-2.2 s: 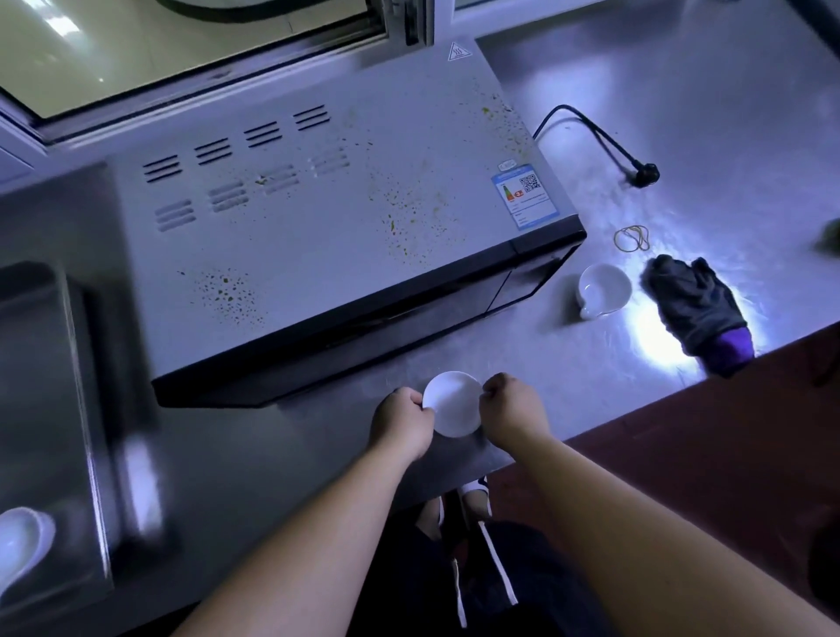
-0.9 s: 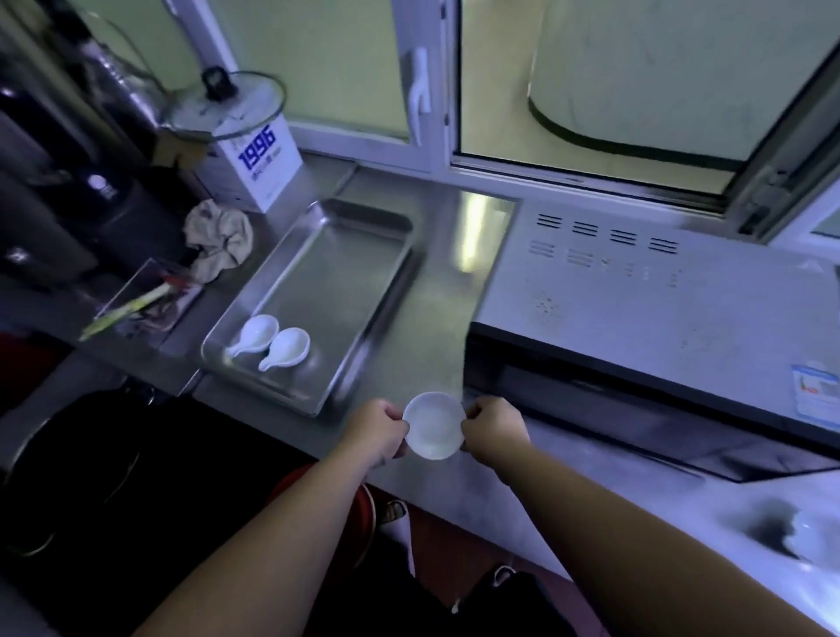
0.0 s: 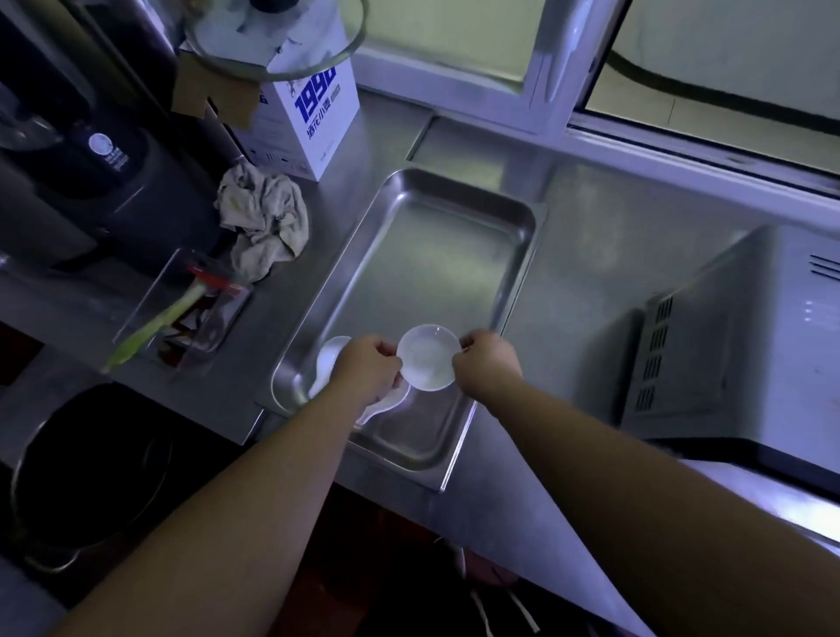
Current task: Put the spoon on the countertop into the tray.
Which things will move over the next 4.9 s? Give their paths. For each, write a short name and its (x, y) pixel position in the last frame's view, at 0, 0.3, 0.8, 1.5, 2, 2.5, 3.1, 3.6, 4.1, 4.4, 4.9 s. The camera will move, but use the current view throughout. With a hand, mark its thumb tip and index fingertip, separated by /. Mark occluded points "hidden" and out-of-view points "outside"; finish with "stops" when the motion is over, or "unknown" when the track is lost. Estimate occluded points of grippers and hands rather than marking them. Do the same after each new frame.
small round white dish: (428, 357) (408, 336) (405, 329) stops
left hand: (390, 368)/(399, 362) (373, 344)/(384, 341) (369, 332)/(372, 330) (411, 356)/(422, 340) (592, 487)/(593, 463) outside outside outside outside outside outside
right hand: (468, 359)/(455, 353) (442, 344)/(432, 334) (435, 341)/(425, 331) (479, 367)/(481, 345) (654, 531)/(640, 493) outside outside outside outside outside outside

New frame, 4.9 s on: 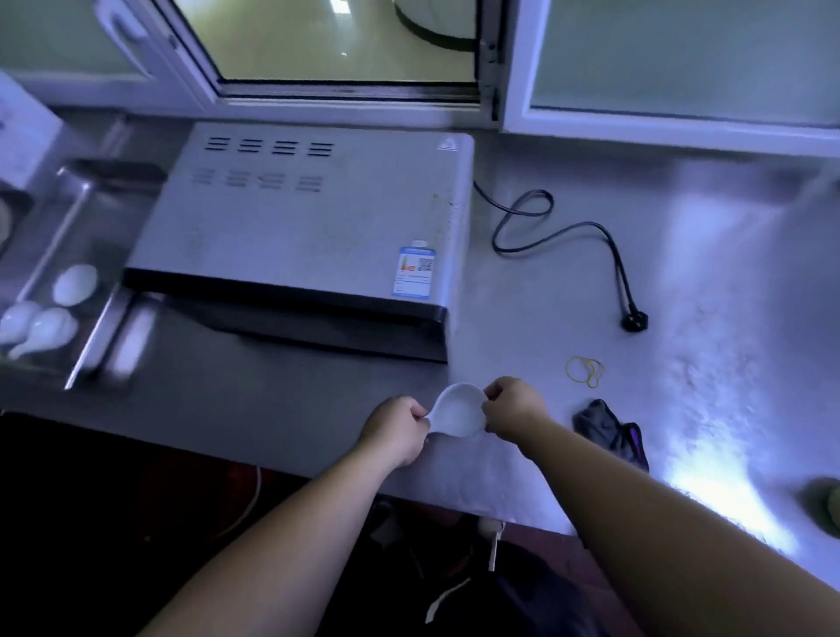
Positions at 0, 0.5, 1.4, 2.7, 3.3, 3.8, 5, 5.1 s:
white ceramic spoon: (458, 410) (268, 436) (43, 353) (28, 253) (47, 262) stops
left hand: (421, 420)/(427, 428) (233, 463)/(238, 471) (15, 387)/(17, 382) (9, 275)/(8, 272) (17, 279)/(28, 278) outside (154, 388)/(175, 366) (168, 391)/(193, 367)
right hand: (495, 408)/(485, 405) (303, 422)/(296, 419) (91, 329)/(77, 335) (57, 237)/(49, 244) (72, 247)/(73, 249) (59, 249)/(71, 243) (218, 389)/(253, 365) (243, 396)/(278, 373)

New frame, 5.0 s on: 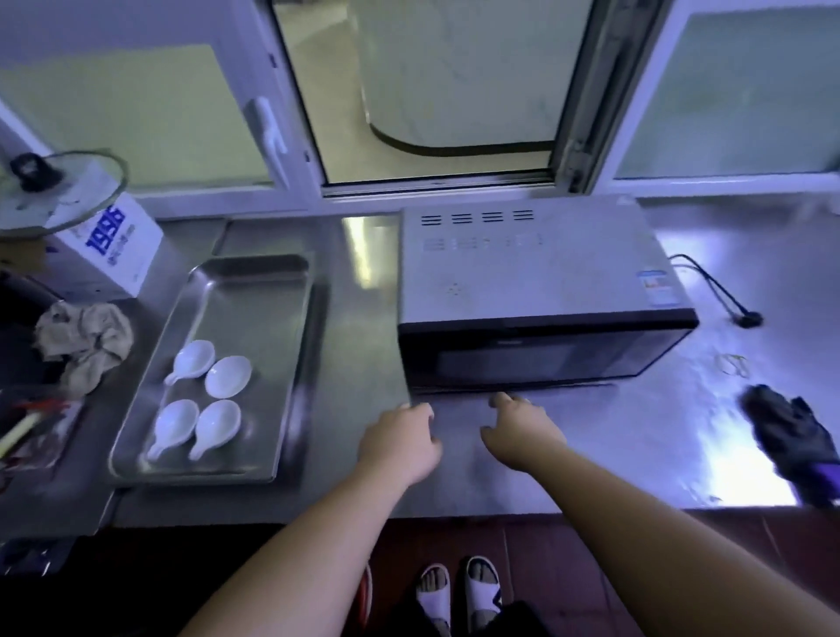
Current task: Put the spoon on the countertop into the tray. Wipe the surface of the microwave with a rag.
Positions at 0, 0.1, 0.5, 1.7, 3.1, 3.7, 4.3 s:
gray and purple rag: (793, 440) (793, 440) (793, 440) outside (810, 406) (681, 293) (565, 283)
left hand: (433, 436)/(432, 416) (450, 436)/(450, 413) (520, 439)/(525, 416) (734, 435)/(720, 420) (716, 392)/(708, 382) (592, 331)/(590, 329) (466, 297)/(457, 278)
right hand: (488, 426)/(495, 403) (516, 426)/(524, 404) (602, 448)/(616, 425) (799, 440)/(786, 410) (788, 407)/(782, 385) (676, 298)/(664, 273) (551, 311)/(552, 287)

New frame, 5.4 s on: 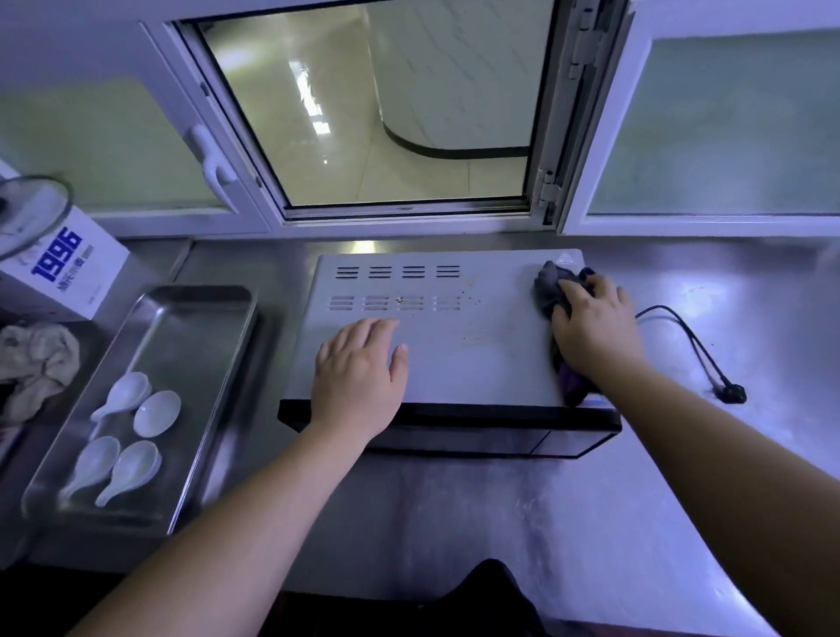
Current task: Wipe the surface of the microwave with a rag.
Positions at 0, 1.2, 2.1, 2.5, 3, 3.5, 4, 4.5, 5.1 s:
gray and purple rag: (563, 322) (549, 300) (544, 359) (542, 300) (414, 301) (462, 359) (461, 289) (503, 327) (398, 281)
left hand: (394, 349)/(386, 325) (397, 344)/(389, 323) (419, 350)/(408, 332) (356, 352)/(347, 333) (294, 354)/(292, 338) (304, 338)/(301, 317) (280, 346)/(277, 327) (297, 337)/(295, 316) (253, 359)/(254, 342)
right hand: (565, 308)/(568, 290) (523, 283)/(523, 259) (511, 377)/(489, 340) (501, 285)/(504, 257) (372, 296)/(374, 267) (430, 362)/(420, 327) (424, 274)/(431, 249) (466, 314)/(471, 284) (357, 272)/(362, 247)

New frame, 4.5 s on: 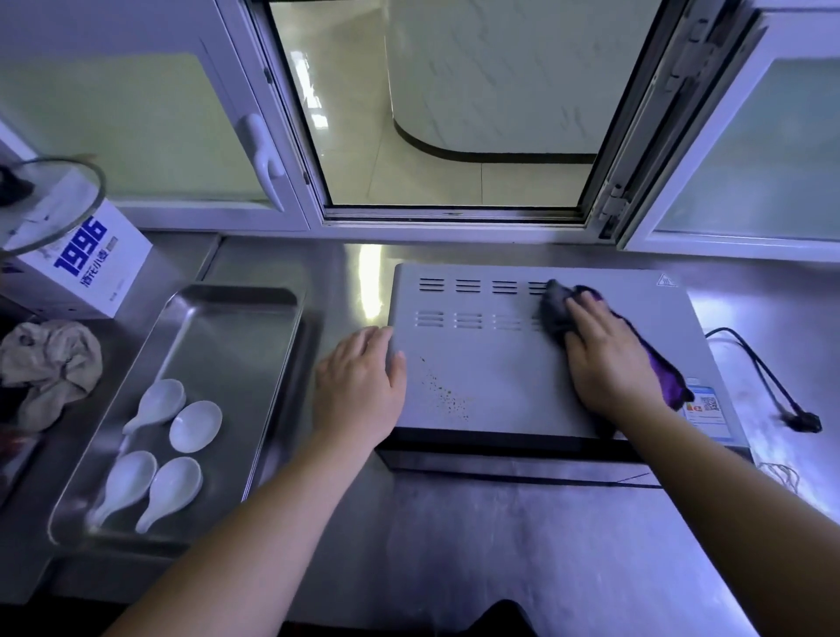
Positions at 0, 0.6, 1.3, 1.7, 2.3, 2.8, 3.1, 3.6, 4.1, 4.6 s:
gray and purple rag: (613, 352) (488, 296) (455, 327) (566, 386) (433, 359) (486, 407) (547, 367) (443, 388) (659, 397) (679, 318)
left hand: (392, 356)/(383, 332) (345, 379)/(338, 358) (348, 384)/(340, 364) (383, 360)/(377, 339) (337, 352)/(338, 341) (360, 341)/(360, 338) (362, 352)/(363, 344) (354, 348)/(358, 334) (412, 341)/(411, 327) (420, 346)/(418, 333)
right hand: (571, 336)/(571, 304) (446, 285)/(446, 258) (424, 334)/(403, 308) (520, 378)/(518, 337) (370, 361)/(375, 324) (465, 442)/(441, 408) (498, 358)/(495, 321) (399, 417)/(375, 378) (607, 383)/(606, 341) (639, 295)/(651, 272)

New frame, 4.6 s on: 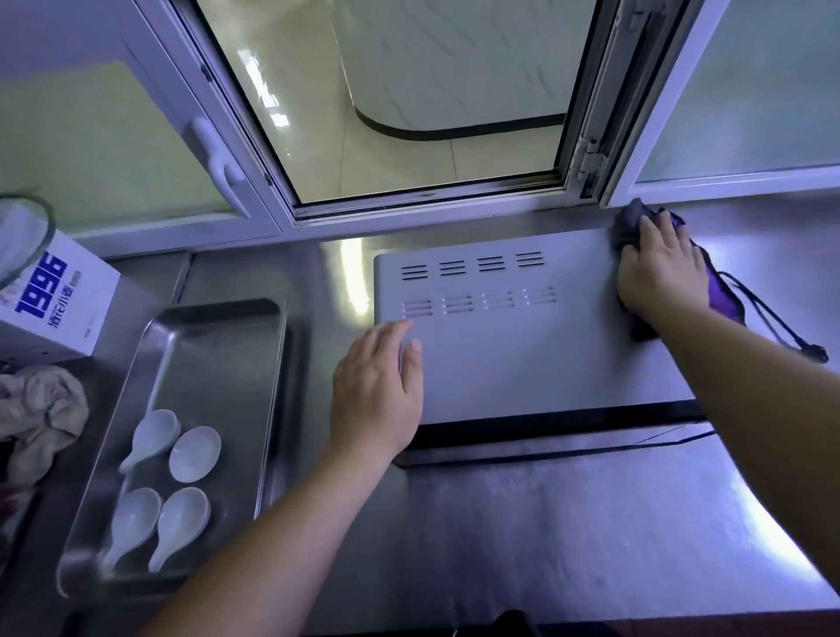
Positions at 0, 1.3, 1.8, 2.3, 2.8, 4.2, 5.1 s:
gray and purple rag: (676, 269) (700, 352) (458, 399) (635, 374) (729, 361) (672, 423) (746, 356)
left hand: (410, 340)/(407, 325) (403, 331)/(406, 315) (368, 330)/(375, 315) (466, 324)/(458, 307) (621, 330)/(598, 304) (692, 313)/(668, 276) (688, 312)/(666, 277)
right hand: (632, 251)/(640, 225) (650, 329)/(667, 292) (387, 409)/(387, 357) (582, 387)/(579, 336) (706, 394)/(706, 349) (678, 405)/(655, 395) (751, 370)/(742, 334)

